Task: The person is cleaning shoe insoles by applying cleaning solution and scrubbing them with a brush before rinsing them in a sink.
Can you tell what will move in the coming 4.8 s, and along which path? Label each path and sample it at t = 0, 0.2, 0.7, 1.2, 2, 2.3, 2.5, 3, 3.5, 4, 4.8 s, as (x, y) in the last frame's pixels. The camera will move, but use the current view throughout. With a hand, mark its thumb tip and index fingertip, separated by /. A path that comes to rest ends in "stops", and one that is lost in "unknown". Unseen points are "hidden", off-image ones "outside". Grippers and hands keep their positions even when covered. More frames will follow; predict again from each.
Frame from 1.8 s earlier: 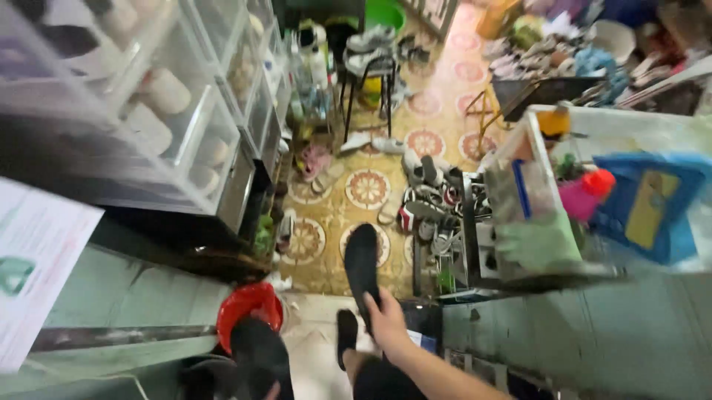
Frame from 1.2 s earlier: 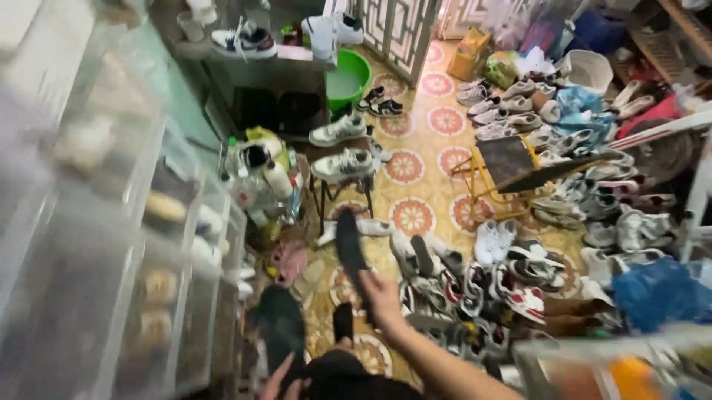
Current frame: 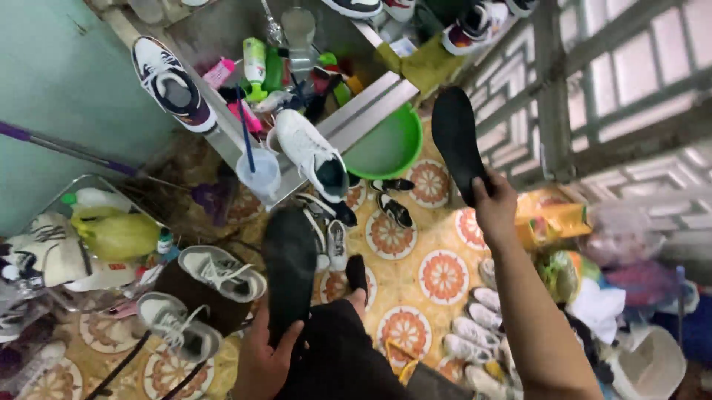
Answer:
black insole: (289, 278) (305, 216) (293, 199) (348, 139) (341, 124) (338, 118) (328, 87) (323, 88) (314, 66) (315, 4) outside
black insole: (459, 144) (427, 100) (405, 50) (418, 78) stops
orange and white scrub brush: hidden hidden (334, 68) (334, 68) (312, 66) outside (261, 14) (306, 64) (331, 37) outside outside
left hand: (299, 314)/(274, 284) (322, 249)/(315, 238) (327, 213)/(307, 212) (372, 148)/(351, 153) unknown
right hand: (478, 181)/(477, 167) (448, 116)/(444, 108) (399, 56)/(403, 40) (348, 116)/(345, 118) (319, 72)/(323, 68) outside outside (304, 70)/(303, 68) (335, 48)/(325, 40) (357, 24)/(348, 12) outside

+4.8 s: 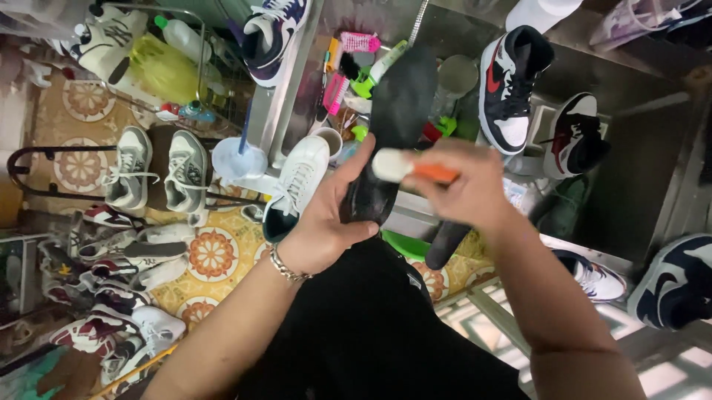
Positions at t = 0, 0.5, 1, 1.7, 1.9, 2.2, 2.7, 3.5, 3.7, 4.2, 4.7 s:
black insole: (392, 133) (371, 112) (368, 110) (368, 98) (381, 109) (382, 113) (385, 168) (358, 217) (357, 219) (365, 198) (369, 188)
orange and white scrub brush: (415, 169) (403, 184) (408, 184) (401, 193) (382, 206) (392, 190) (375, 213) (352, 137) (332, 150) (369, 137) (375, 197)
left hand: (379, 223)/(369, 137) (373, 216)/(345, 123) (373, 216)/(337, 118) (344, 182)/(343, 112) (339, 158)/(349, 119) (335, 165)/(344, 130) (362, 217)/(362, 178) (345, 245)/(348, 219) (344, 244)/(346, 224) (360, 217)/(356, 202) (365, 211)/(359, 193)
right hand: (400, 181)/(403, 168) (393, 192)/(400, 175) (392, 192)/(404, 176) (396, 198)/(408, 182) (381, 211)/(389, 194) (392, 196)/(393, 179) (376, 211)/(381, 201) (361, 140)/(352, 139) (339, 159)/(341, 158) (368, 139)/(369, 133) (377, 200)/(383, 190)

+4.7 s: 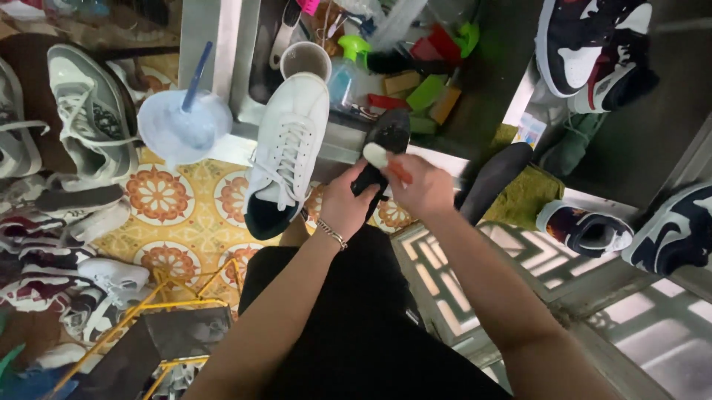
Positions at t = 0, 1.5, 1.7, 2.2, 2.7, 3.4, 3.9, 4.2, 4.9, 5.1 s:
black insole: (380, 152) (376, 165) (378, 164) (384, 152) (381, 146) (385, 136) (387, 140) (385, 135) (387, 143) (384, 142)
orange and white scrub brush: (387, 163) (411, 158) (398, 173) (383, 188) (397, 180) (393, 192) (393, 203) (399, 190) (392, 206) (405, 190)
left hand: (377, 187)/(366, 158) (374, 194)/(358, 165) (377, 193)/(358, 163) (375, 195)/(369, 159) (374, 211)/(370, 159) (376, 204)/(369, 149) (375, 207)/(368, 150) stops
right hand: (391, 169)/(398, 154) (404, 184)/(404, 165) (398, 190)/(400, 171) (383, 195)/(388, 179) (394, 193)/(396, 174) (399, 207)/(396, 186) (400, 213)/(397, 189) (399, 201)/(399, 183) (396, 212)/(397, 194) (402, 215)/(400, 194)

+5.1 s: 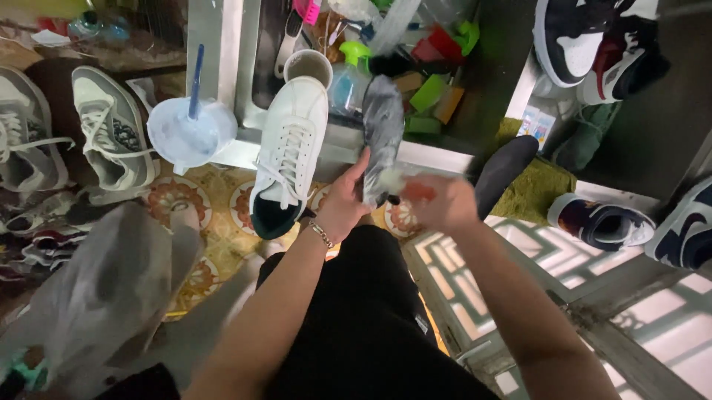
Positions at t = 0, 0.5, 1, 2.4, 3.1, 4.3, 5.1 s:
black insole: (382, 139) (384, 137) (404, 100) (403, 12) (412, 74) (394, 162) (394, 153)
orange and white scrub brush: (406, 187) (409, 162) (453, 72) outside (473, 51) (436, 177) (424, 152)
left hand: (377, 207)/(368, 149) (378, 205)/(371, 149) (395, 166)/(389, 105) (390, 61)/(373, 51) (394, 135)/(380, 107) (372, 203)/(380, 156) (377, 191)/(373, 156)
right hand: (404, 212)/(402, 191) (404, 185)/(404, 165) (439, 72)/(434, 90) outside (437, 59)/(455, 70) (430, 187)/(443, 169) (410, 179)/(415, 165)

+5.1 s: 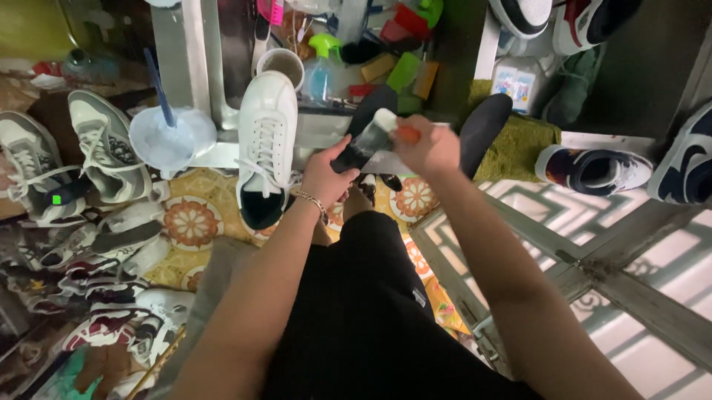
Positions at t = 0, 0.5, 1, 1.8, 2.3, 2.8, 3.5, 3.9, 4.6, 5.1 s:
black insole: (366, 131) (366, 135) (365, 132) (365, 138) (366, 140) (364, 141) (367, 148) (367, 145) (376, 132) (379, 138)
orange and white scrub brush: (397, 127) (400, 123) (387, 124) (368, 138) (402, 113) (383, 136) (405, 115) (366, 156) (400, 143) (397, 158)
left hand: (355, 169)/(348, 138) (352, 169)/(348, 138) (350, 174)/(349, 141) (350, 171)/(347, 140) (353, 173)/(350, 141) (351, 174)/(347, 141) (352, 186)/(349, 148) (355, 182)/(346, 148) (368, 177)/(356, 135) (375, 191)/(362, 143)
right hand: (388, 155)/(391, 141) (391, 140)/(397, 130) (385, 138)/(390, 124) (377, 146)/(380, 138) (393, 130)/(399, 124) (383, 147)/(387, 136) (396, 139)/(402, 128) (379, 167)/(384, 153) (394, 166)/(392, 150) (396, 173)/(395, 156)

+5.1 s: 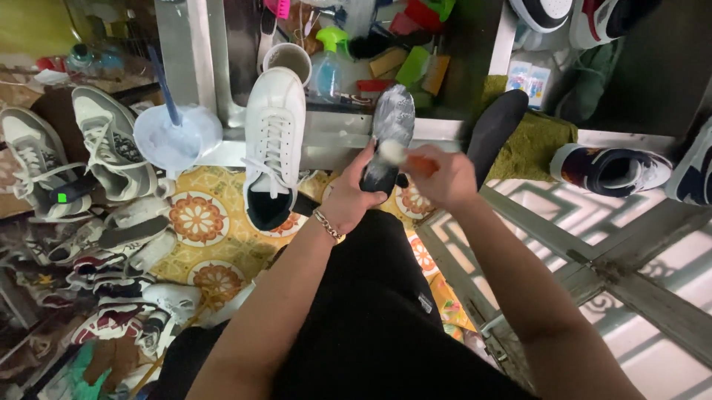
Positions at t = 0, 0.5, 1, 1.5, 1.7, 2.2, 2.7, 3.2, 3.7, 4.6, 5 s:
black insole: (388, 139) (389, 142) (382, 127) (387, 132) (386, 133) (384, 129) (383, 126) (383, 125) (383, 133) (375, 82) (362, 25)
orange and white scrub brush: (407, 159) (398, 183) (397, 151) (384, 182) (379, 187) (399, 139) (400, 128) (399, 142) (389, 176) (418, 48) outside
left hand: (385, 193)/(371, 143) (386, 197)/(373, 132) (369, 175)/(359, 151) (366, 191)/(361, 150) (365, 194)/(358, 155) (377, 171)/(362, 151) (377, 168)/(361, 154) (379, 169)/(367, 158) (366, 179)/(363, 151) (364, 130)/(359, 95) (353, 86)/(347, 57)
right hand: (406, 174)/(405, 156) (402, 186)/(401, 170) (393, 163)/(396, 148) (393, 191)/(388, 173) (389, 192)/(384, 178) (397, 161)/(394, 145) (393, 156)/(395, 135) (398, 158)/(401, 141) (398, 188)/(394, 171) (397, 37)/(400, 55) outside/(405, 2)

